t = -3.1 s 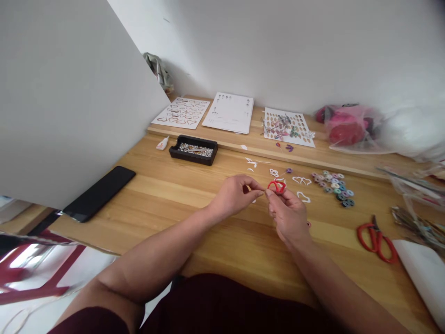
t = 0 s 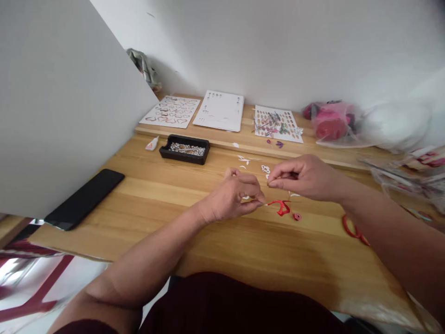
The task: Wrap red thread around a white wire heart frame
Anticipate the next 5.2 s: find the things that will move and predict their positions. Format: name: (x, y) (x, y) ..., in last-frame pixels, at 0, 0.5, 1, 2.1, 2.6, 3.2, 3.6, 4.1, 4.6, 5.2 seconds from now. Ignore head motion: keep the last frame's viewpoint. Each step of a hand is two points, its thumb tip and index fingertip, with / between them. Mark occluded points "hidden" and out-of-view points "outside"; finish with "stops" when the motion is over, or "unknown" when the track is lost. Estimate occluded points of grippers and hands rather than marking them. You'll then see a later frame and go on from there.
wire heart frame partly wrapped in red: (280, 206) (271, 182) (300, 212) (321, 167) (307, 182) (309, 161) (297, 179) (322, 164) (317, 172) (317, 202)
red thread: (286, 194) (269, 203) (290, 194) (305, 196) (331, 197) (306, 199) (335, 201) (314, 198) (303, 197) (310, 187)
left hand: (262, 203)/(263, 206) (256, 186)/(254, 188) (275, 208)/(276, 213) (296, 166)/(294, 169) (285, 177)/(285, 180) (288, 162)/(284, 167) (288, 180)/(290, 184) (296, 168)/(293, 171) (289, 171)/(291, 173) (294, 196)/(295, 198)
right hand: (269, 184)/(272, 187) (274, 210)/(275, 215) (274, 184)/(275, 187) (292, 179)/(292, 184) (319, 173)/(311, 179) (295, 188)/(295, 195) (321, 178)/(313, 186) (295, 177)/(295, 181) (296, 183)/(298, 191) (296, 167)/(292, 171)

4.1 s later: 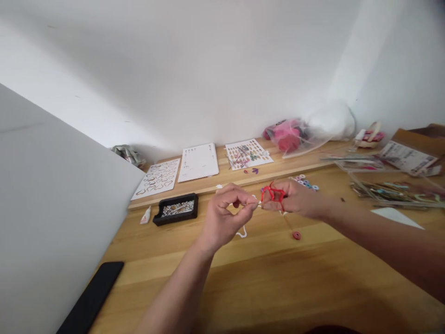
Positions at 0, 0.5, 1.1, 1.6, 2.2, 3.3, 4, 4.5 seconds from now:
wire heart frame partly wrapped in red: (272, 194) (274, 200) (286, 225) (274, 220) (267, 214) (268, 206) (278, 211) (268, 205)
red thread: (286, 220) (280, 220) (282, 209) (283, 193) (290, 220) (291, 225) (289, 223) (293, 205)
left hand: (256, 203)/(256, 206) (255, 207)/(257, 207) (267, 227)/(269, 228) (258, 222)/(258, 224) (252, 216)/(253, 219) (252, 211)/(252, 213) (261, 219)/(259, 219) (254, 214)/(252, 213)
right hand: (263, 207)/(269, 208) (269, 211)/(276, 215) (262, 197)/(264, 199) (290, 182)/(288, 183) (320, 172)/(328, 185) (288, 209)/(287, 215) (275, 205)/(272, 208) (299, 190)/(296, 192)

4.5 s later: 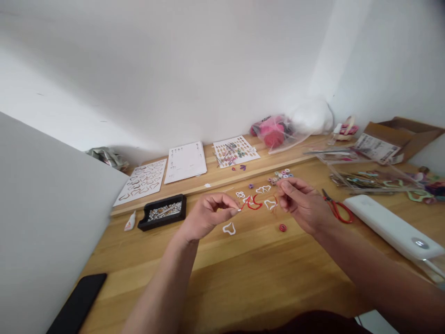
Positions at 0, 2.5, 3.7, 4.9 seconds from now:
wire heart frame partly wrapped in red: (252, 201) outside (231, 184) (255, 223)
red thread: (276, 199) (76, 209) (237, 226) (258, 212)
left hand: (238, 211)/(237, 211) (46, 205)/(25, 208) (218, 197)/(218, 200) (239, 226)/(241, 229)
right hand: (281, 184)/(278, 186) (297, 209)/(293, 211) (226, 200)/(227, 204) (241, 203)/(239, 206)

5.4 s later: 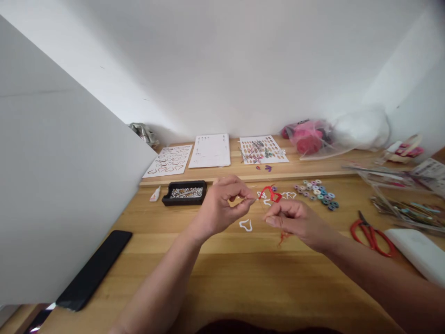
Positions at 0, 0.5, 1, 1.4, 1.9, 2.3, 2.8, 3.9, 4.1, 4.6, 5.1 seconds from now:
wire heart frame partly wrapped in red: (270, 194) (287, 228) (275, 195) (281, 217) (282, 200) (272, 202) (299, 224) (289, 206) (277, 195) (300, 235) (288, 201)
red thread: (282, 238) (305, 227) (268, 220) (303, 228) (277, 219) (297, 233) (289, 218) (282, 221) (270, 224) (303, 225) (286, 227)
left hand: (252, 199)/(254, 202) (268, 227)/(272, 231) (257, 201)/(259, 204) (263, 217)/(265, 221) (261, 205)/(263, 208) (258, 207)/(261, 211) (274, 224)/(277, 226) (269, 211)/(270, 213) (259, 202)/(262, 206) (277, 233)/(280, 237) (266, 208)/(268, 210)
right hand: (266, 219)/(269, 226) (284, 211)/(278, 216) (266, 222)/(268, 228) (285, 209)/(277, 214) (264, 213)/(268, 220) (280, 219)/(276, 223) (274, 211)/(274, 213) (270, 219)/(273, 224) (273, 226)/(274, 232) (289, 213)/(282, 216) (269, 224)/(271, 230)

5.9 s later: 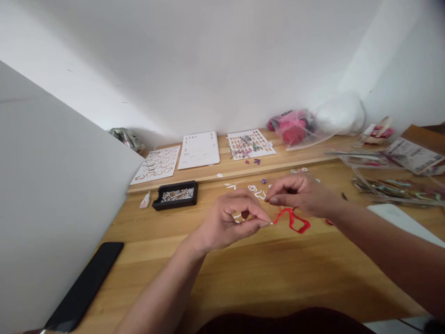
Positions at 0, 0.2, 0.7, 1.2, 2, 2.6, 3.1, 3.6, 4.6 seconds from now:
wire heart frame partly wrapped in red: (292, 220) (276, 197) (282, 218) (281, 203) (297, 223) (272, 190) (271, 189) (268, 187) (261, 181)
red thread: (289, 210) (277, 220) (277, 211) (279, 219) (308, 216) (286, 221) (285, 224) (281, 219) (270, 214)
left hand: (266, 223)/(270, 224) (256, 205)/(258, 207) (265, 218)/(267, 221) (259, 208)/(263, 210) (271, 222)/(275, 225) (251, 198)/(253, 199) (249, 198)/(252, 198) (250, 195)/(254, 196) (246, 192)/(249, 193)
right hand: (268, 203)/(269, 206) (262, 219)/(266, 224) (283, 212)/(278, 215) (264, 219)/(267, 224) (276, 198)/(275, 201) (266, 222)/(266, 225) (262, 222)/(262, 225) (262, 218)/(263, 222) (262, 215)/(261, 221)

